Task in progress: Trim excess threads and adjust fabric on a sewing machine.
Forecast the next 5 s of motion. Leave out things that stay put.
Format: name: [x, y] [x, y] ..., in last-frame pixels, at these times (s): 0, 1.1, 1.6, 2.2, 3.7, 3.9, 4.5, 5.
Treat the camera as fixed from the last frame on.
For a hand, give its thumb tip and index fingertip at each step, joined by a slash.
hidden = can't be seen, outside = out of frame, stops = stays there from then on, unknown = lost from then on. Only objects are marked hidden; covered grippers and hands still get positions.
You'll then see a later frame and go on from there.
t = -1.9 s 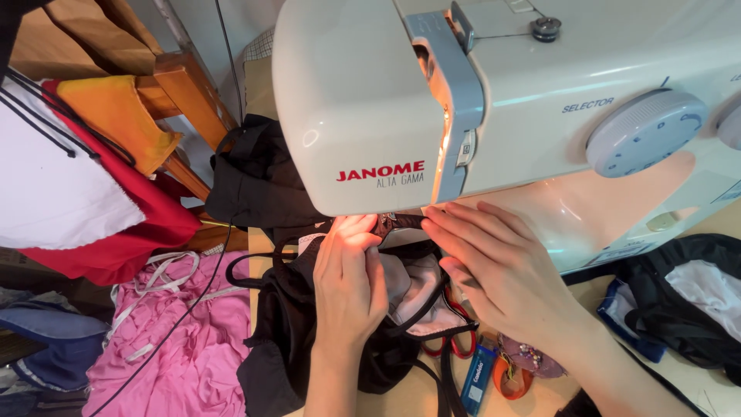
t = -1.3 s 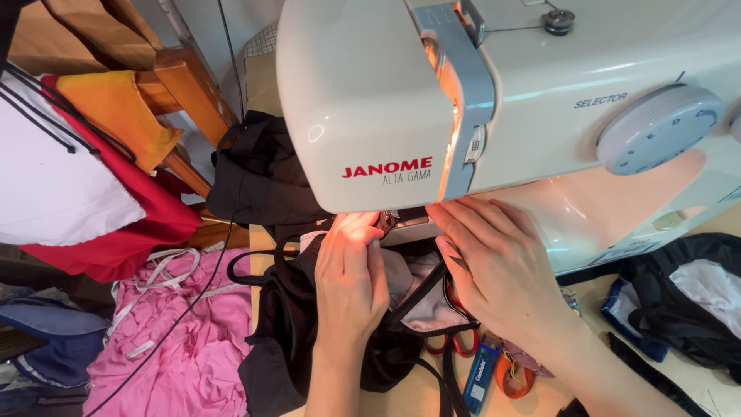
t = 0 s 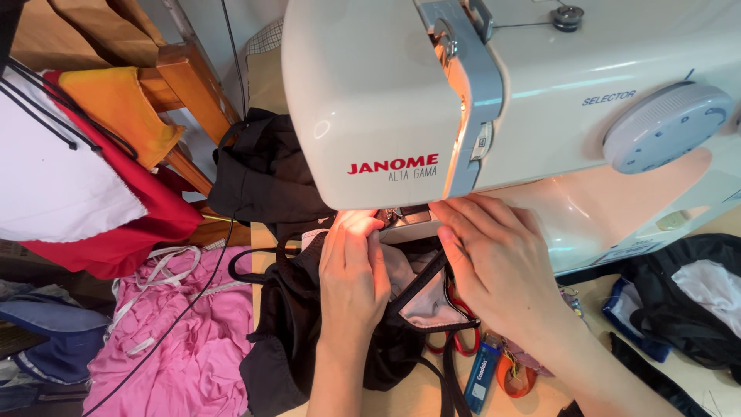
black strappy garment with pale lining: [353, 307] [359, 301] [356, 317] [351, 324] stops
yellow thread snips: hidden [464, 215] [483, 213] hidden [448, 262] [456, 296] [429, 273] [427, 271]
left hand: [371, 232]/[378, 225] [382, 242]/[394, 235] [398, 284]/[399, 291] [407, 283]/[405, 266] [399, 279]/[402, 258] [403, 270]/[398, 260] [402, 268]/[398, 266] [401, 264]/[396, 261]
right hand: [448, 229]/[434, 206] [470, 163]/[488, 183] [484, 169]/[489, 187] [453, 256]/[426, 287] [430, 247]/[427, 251] [468, 269]/[449, 265] [424, 267]/[439, 291] [417, 264]/[438, 291]

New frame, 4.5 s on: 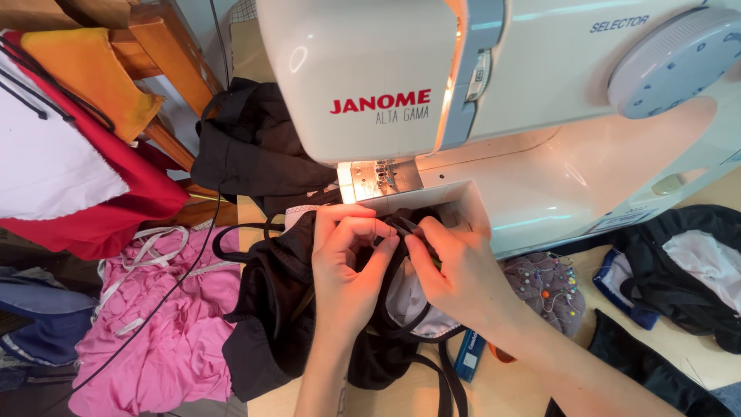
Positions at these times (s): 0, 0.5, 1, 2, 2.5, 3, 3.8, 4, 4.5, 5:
yellow thread snips: [420, 241] [418, 238] [421, 246] [414, 228] [439, 233] [432, 250] [410, 232] stops
left hand: [393, 234]/[389, 232] [392, 230]/[387, 227] [377, 223]/[374, 223] [386, 229]/[388, 228] [384, 226]/[384, 226] [366, 221]/[367, 224] [375, 223]/[375, 223] [377, 223]/[377, 222] [369, 221]/[370, 224] [389, 236]/[372, 222]
right hand: [415, 234]/[430, 259] [408, 231]/[430, 258] [415, 239]/[433, 266] [407, 228]/[428, 251] [408, 223]/[420, 224] [403, 239]/[416, 239] [405, 238]/[420, 254] [405, 235]/[419, 254] [407, 238]/[419, 257] [409, 239]/[427, 259]

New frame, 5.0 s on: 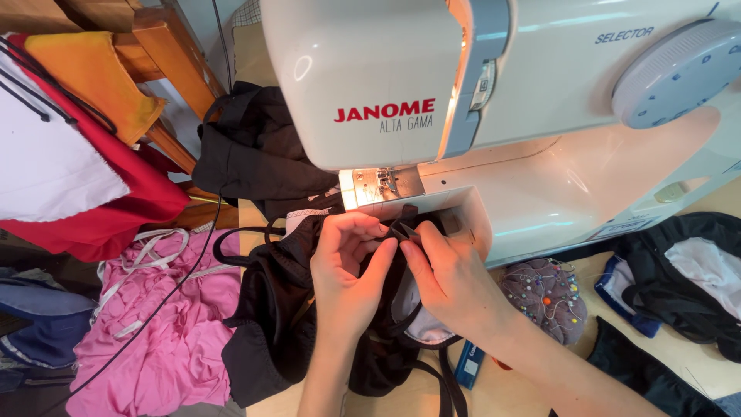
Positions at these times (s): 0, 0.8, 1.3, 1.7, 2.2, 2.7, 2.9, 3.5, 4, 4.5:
yellow thread snips: [411, 237] [410, 238] [411, 237] [452, 235] [444, 245] [455, 275] [470, 242] [417, 244] [434, 222] [443, 238]
left hand: [391, 242]/[375, 228] [382, 234]/[381, 236] [387, 237]/[388, 240] [379, 234]/[380, 236] [372, 232]/[372, 232] [372, 235]/[377, 236] [373, 236]/[381, 233] [383, 230]/[385, 234] [391, 246]/[396, 245] [349, 232]/[351, 228]
right hand: [411, 245]/[429, 265] [407, 245]/[431, 265] [413, 244]/[433, 266] [420, 233]/[414, 195] [408, 248]/[413, 248] [417, 263]/[418, 230] [448, 231]/[438, 221] [403, 244]/[404, 273] [428, 220]/[441, 247] [412, 234]/[410, 227]

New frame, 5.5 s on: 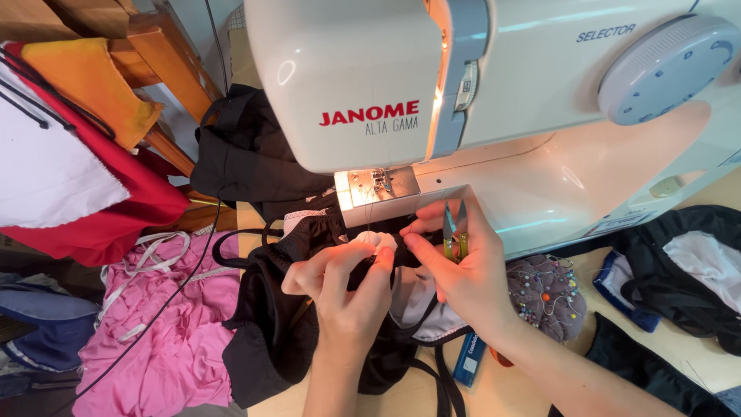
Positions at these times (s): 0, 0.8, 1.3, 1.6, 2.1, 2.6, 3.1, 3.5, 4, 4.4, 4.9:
yellow thread snips: [455, 235] [465, 231] [420, 256] [422, 255] [420, 254] [428, 252] [442, 251] [451, 235] [438, 245] [424, 248] [428, 250]
left hand: [377, 240]/[388, 259] [371, 254]/[392, 254] [355, 240]/[370, 247] [344, 248]/[366, 252] [362, 251]/[372, 258] [362, 247]/[368, 251] [388, 246]/[395, 254] [386, 254]/[391, 260] [374, 241]/[391, 214] [377, 237]/[384, 212] [367, 236]/[370, 215]
right hand: [411, 234]/[425, 221] [423, 229]/[445, 226] [413, 250]/[412, 267] [404, 251]/[418, 260] [407, 247]/[417, 257] [413, 243]/[422, 255] [409, 242]/[415, 258] [422, 233]/[426, 246] [437, 233]/[430, 228] [419, 248]/[412, 240] [418, 250]/[418, 250]

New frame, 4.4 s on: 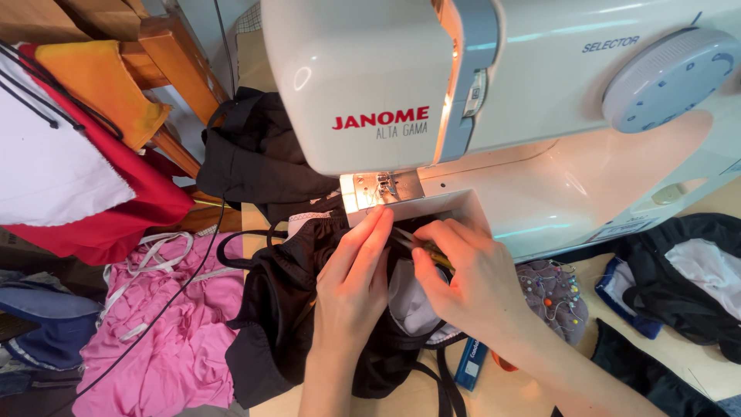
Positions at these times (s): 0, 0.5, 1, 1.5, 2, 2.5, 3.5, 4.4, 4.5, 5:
yellow thread snips: [427, 251] [431, 254] [434, 255] [434, 258] [433, 254] [443, 247] [439, 258] [434, 264] stops
left hand: [380, 240]/[388, 215] [371, 239]/[375, 217] [380, 242]/[386, 243] [373, 244]/[383, 263] [364, 247]/[391, 264] [385, 249]/[393, 280] [352, 247]/[367, 261] [377, 245]/[365, 267] [379, 247]/[362, 274] [385, 248]/[361, 280]
right hand: [422, 251]/[415, 243] [421, 253]/[421, 254] [425, 255]/[426, 257] [426, 258]/[432, 265] [423, 254]/[427, 257] [411, 253]/[418, 256] [429, 253]/[423, 262] [414, 260]/[415, 271] [417, 260]/[414, 273] [419, 265]/[423, 282]

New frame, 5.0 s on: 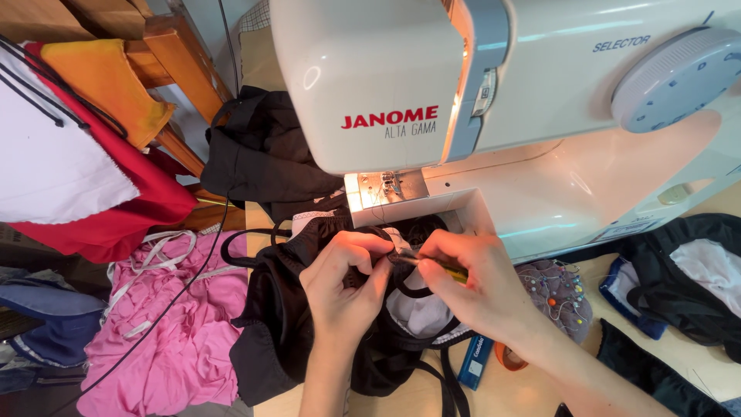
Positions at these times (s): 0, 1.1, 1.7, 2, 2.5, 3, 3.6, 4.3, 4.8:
yellow thread snips: [442, 268] [446, 270] [450, 248] [427, 274] [479, 231] [458, 249] [418, 261] [459, 244] [459, 245]
left hand: [388, 247]/[365, 279] [385, 254]/[366, 282] [372, 252]/[379, 246] [352, 256]/[362, 242] [344, 255]/[359, 269] [380, 241]/[340, 221] [308, 224]/[270, 244] [407, 265]/[399, 249] [354, 236]/[342, 252]
right hand: [423, 264]/[427, 282] [431, 267]/[436, 285] [429, 248]/[424, 259] [394, 279]/[402, 254] [444, 226]/[438, 222] [422, 246]/[416, 241] [410, 322]/[421, 270] [422, 254]/[421, 236] [416, 273]/[415, 231]

